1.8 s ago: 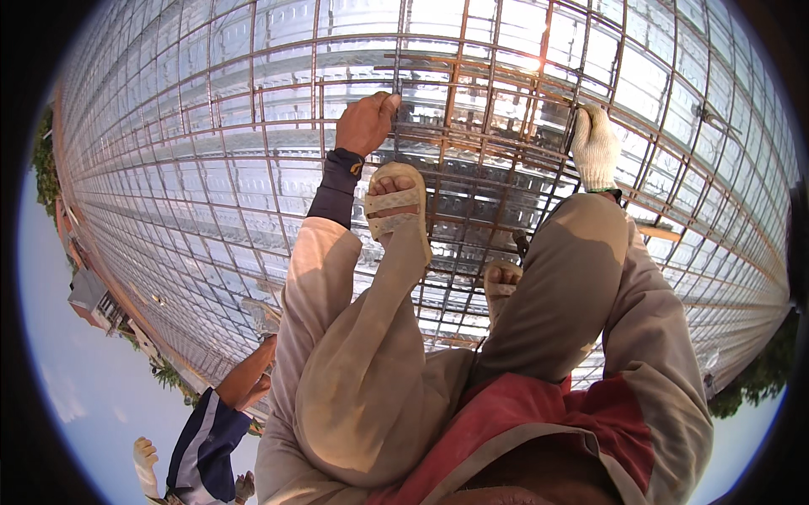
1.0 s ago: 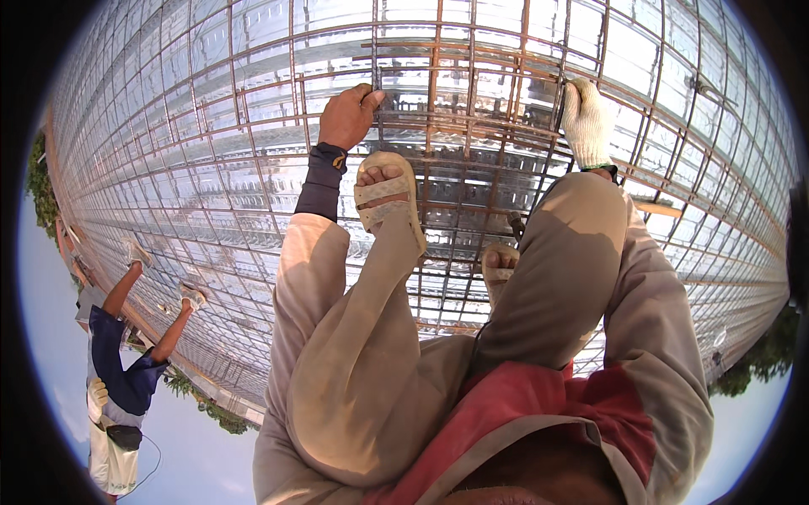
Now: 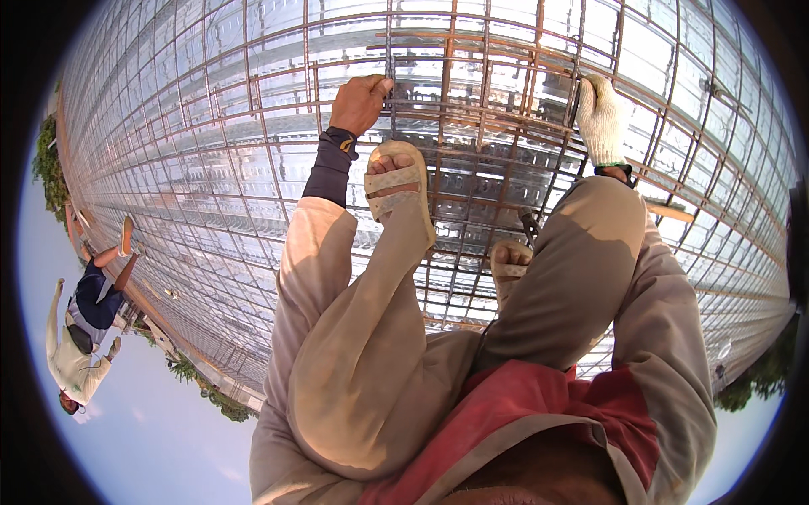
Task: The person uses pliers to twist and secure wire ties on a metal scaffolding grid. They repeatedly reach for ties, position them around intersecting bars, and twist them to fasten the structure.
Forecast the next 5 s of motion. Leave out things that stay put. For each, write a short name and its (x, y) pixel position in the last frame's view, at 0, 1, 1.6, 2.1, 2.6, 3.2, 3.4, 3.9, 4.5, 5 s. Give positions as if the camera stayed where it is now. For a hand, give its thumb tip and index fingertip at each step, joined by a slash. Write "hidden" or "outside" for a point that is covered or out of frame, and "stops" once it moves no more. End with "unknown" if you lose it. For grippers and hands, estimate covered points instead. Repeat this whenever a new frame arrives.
left hand: (391, 81)/(387, 84) (396, 88)/(386, 88) (395, 87)/(386, 91) (393, 86)/(386, 88) (389, 82)/(384, 82) (384, 87)/(379, 83) (377, 84)/(371, 73) (337, 173)/(335, 164) (382, 162)/(385, 153) (379, 150)/(404, 140)
right hand: (583, 81)/(585, 75) (582, 81)/(584, 74) (582, 82)/(584, 75) (581, 78)/(583, 73) (592, 83)/(593, 79) (575, 80)/(576, 74) (575, 82)/(576, 78) (573, 76)/(571, 71) (595, 79)/(594, 79) (448, 132)/(454, 119)

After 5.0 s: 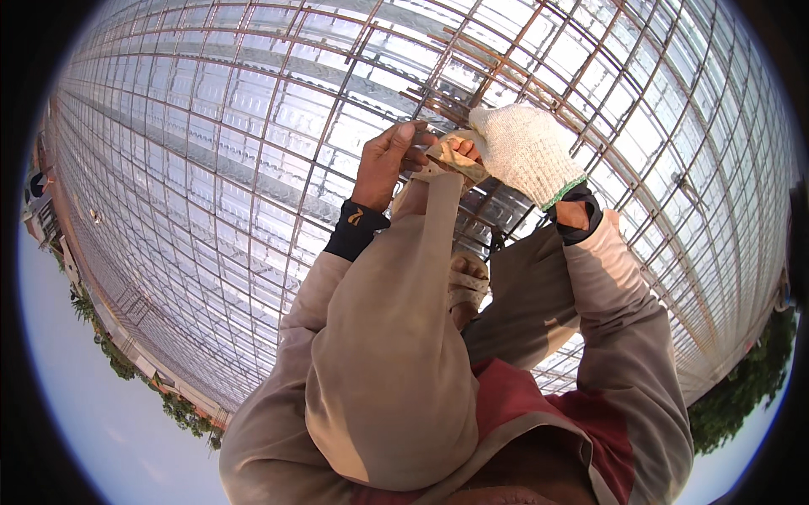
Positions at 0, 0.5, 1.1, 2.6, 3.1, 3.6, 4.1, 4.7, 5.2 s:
thin tie wire: (440, 125) (421, 148) (447, 86) (427, 91) (428, 100) (458, 104) (434, 74) (432, 96) hidden
left hand: (410, 125)/(425, 128) (395, 156)/(408, 155) (395, 52)/(399, 48) (413, 76)/(408, 68) (419, 87)/(410, 86) (469, 86)/(432, 98) (430, 71)/(425, 94) (443, 138)/(422, 89) (442, 106)/(435, 96)
right hand: (480, 135)/(487, 127) (455, 151)/(453, 140) (493, 142)/(498, 135) (440, 113)/(447, 119) (432, 118)/(437, 119) (434, 125)/(440, 128) (438, 85)/(447, 106) (447, 125)/(434, 108) (436, 57)/(422, 66)

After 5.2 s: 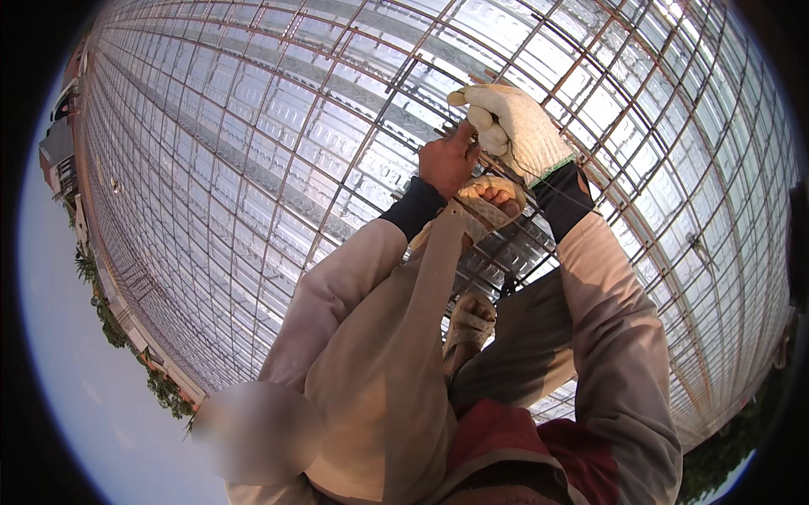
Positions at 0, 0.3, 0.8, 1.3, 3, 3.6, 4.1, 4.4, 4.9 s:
long steel pliers: (508, 285) (508, 285) (508, 285) (508, 285) (513, 113) (485, 116) (480, 161) (491, 131) (489, 152)
left hand: (473, 148)/(468, 137) (459, 127)/(455, 127) (424, 122)/(412, 108) (316, 198)/(295, 189) (332, 201)/(327, 196) stops
right hand: (476, 103)/(461, 110) (541, 126)/(524, 124) (593, 221)/(583, 228) (526, 327)/(530, 323) (532, 118)/(534, 98) (516, 105)/(515, 97) (497, 189)/(520, 184) (527, 137)/(531, 114) (521, 174)/(546, 169)

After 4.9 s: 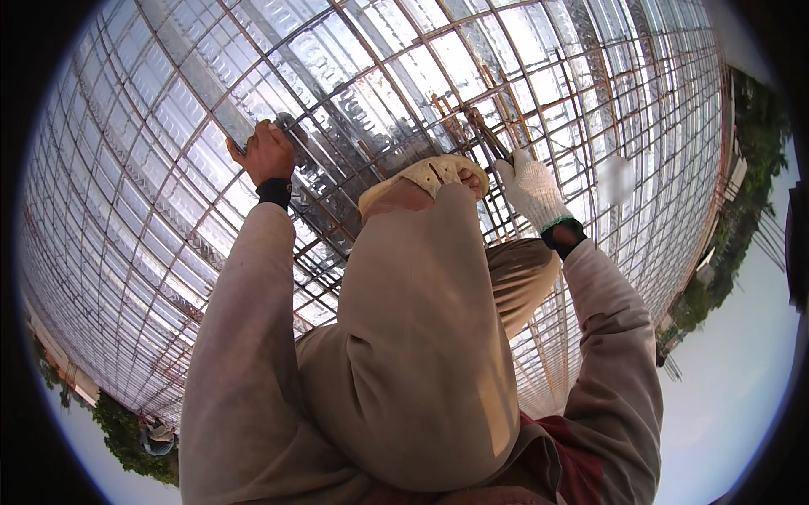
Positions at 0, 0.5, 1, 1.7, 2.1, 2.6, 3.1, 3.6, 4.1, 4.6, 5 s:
long steel pliers: (493, 139) (510, 119) (509, 124) (507, 129) (517, 132) (509, 121) (511, 124) (517, 133) (519, 139) (519, 138) (507, 147)
left hand: (273, 124)/(270, 118) (272, 124)/(269, 117) (274, 125)/(271, 121) (275, 122)/(272, 118) (275, 123)/(272, 117) (273, 124)/(270, 118) (274, 124)/(272, 119) (276, 121)/(272, 118) (272, 124)/(268, 120) (266, 113)/(249, 101) (467, 140)/(457, 151)
right hand: (499, 164)/(515, 167) (539, 131)/(545, 124) (540, 147)/(545, 124) (538, 154)/(547, 139) (527, 131)/(543, 164) (534, 139)/(551, 130) (543, 143)/(545, 122) (529, 141)/(542, 169) (529, 147)/(526, 166) (521, 153)/(512, 158) (521, 169)/(512, 162)

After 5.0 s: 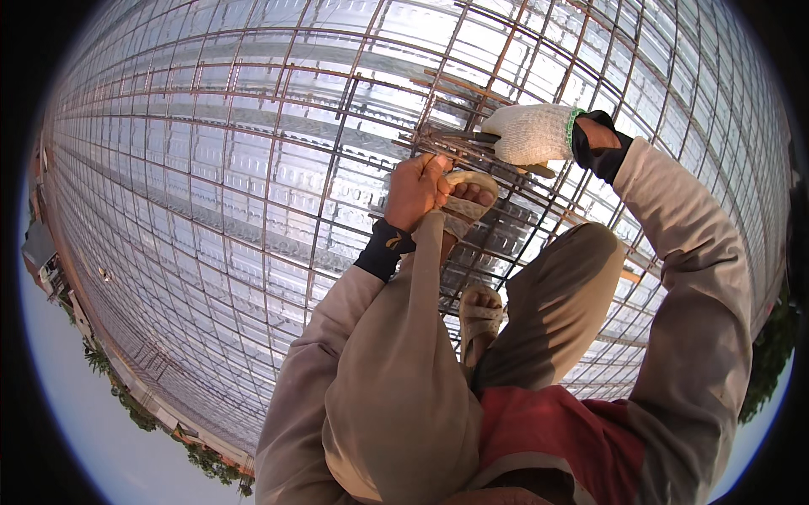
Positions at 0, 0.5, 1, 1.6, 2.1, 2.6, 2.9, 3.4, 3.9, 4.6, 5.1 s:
long steel pliers: (475, 141) (514, 169) (572, 153) (613, 145) (620, 134) stops
thin tie wire: hidden (460, 150) (441, 115) (441, 166) (493, 188) (512, 171) (480, 175) (503, 158) (474, 112) (523, 153) (539, 152)
left hand: (443, 160)/(449, 172) (441, 150)/(434, 156) (425, 104)/(426, 113) (435, 166)/(434, 163) (490, 198)/(491, 193) (479, 196)/(487, 194) (423, 140)/(432, 131) (443, 106)/(448, 106) (465, 109)/(467, 108) (488, 135)/(496, 130) (488, 158)/(494, 157)
right hand: (505, 152)/(503, 146) (535, 194)/(519, 179) (581, 174)/(560, 158) (618, 170)/(623, 156) (507, 211)/(496, 174) (546, 160)/(537, 145) (540, 210)/(527, 198) (568, 195)/(562, 187) (606, 157)/(627, 133) (549, 185)/(548, 178) (570, 155)/(569, 150)

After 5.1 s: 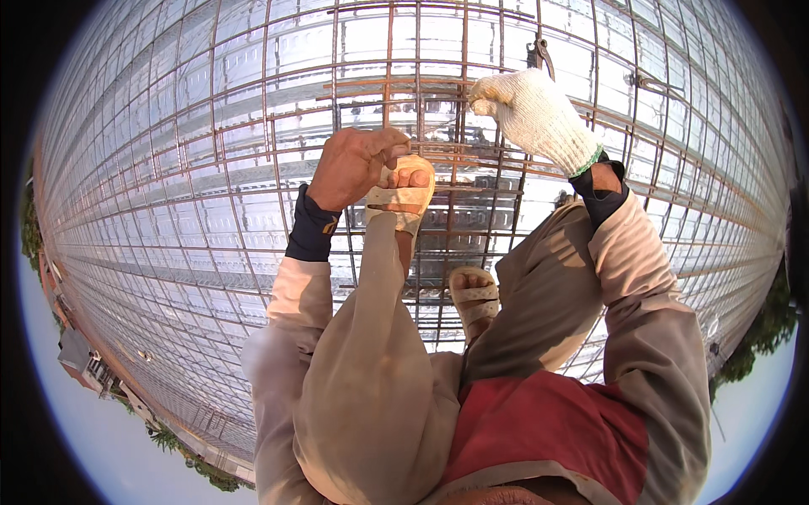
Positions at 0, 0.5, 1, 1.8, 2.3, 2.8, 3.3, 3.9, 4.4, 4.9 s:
thin tie wire: (442, 116) (489, 97) (504, 85) (447, 73) (419, 68) (525, 109) (462, 284) (412, 239) (462, 205) (424, 207)
left hand: (394, 144)/(401, 141) (365, 125)/(353, 104) (373, 146)/(360, 145) (370, 137)/(355, 144) (365, 137)/(350, 135) (369, 136)/(361, 130) (374, 137)/(367, 133) (364, 136)/(356, 132) (357, 158)/(350, 153) (404, 167)/(408, 175)
right hand: (476, 104)/(477, 99) (496, 99)/(507, 104) (516, 80)/(518, 89) (463, 71)/(462, 73) (430, 74)/(425, 72) (534, 111)/(525, 110) (467, 289)/(464, 285) (425, 247)/(420, 246) (476, 210)/(465, 206) (447, 224)/(436, 219)

